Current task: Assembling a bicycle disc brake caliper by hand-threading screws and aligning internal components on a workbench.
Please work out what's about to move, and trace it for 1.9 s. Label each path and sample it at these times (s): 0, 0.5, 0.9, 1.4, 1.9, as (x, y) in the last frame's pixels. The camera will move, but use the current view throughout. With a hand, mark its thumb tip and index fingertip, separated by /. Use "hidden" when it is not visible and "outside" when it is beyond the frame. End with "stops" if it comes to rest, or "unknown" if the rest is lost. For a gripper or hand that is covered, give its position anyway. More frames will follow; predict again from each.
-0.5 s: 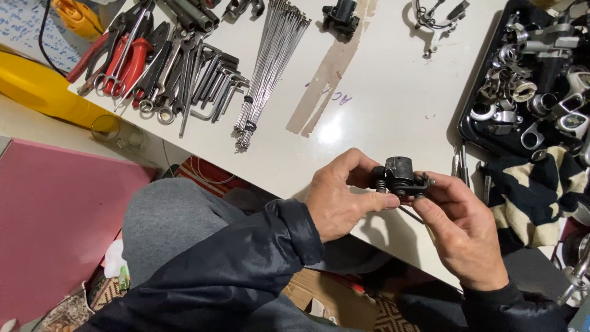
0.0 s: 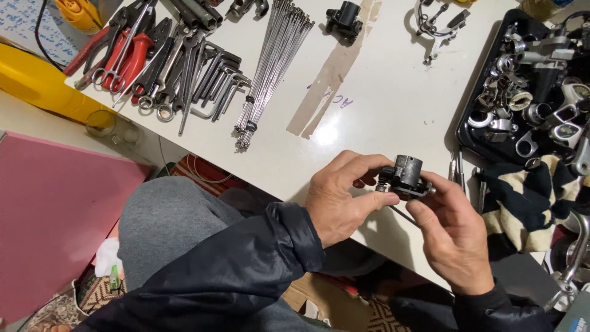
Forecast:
left hand: (396, 199)/(392, 164) (397, 206)/(399, 174) (392, 187)/(387, 179) (390, 202)/(388, 181) (392, 206)/(393, 185)
right hand: (412, 207)/(417, 173) (413, 201)/(430, 176) (425, 199)/(446, 180) (430, 201)/(431, 181) (426, 205)/(421, 186)

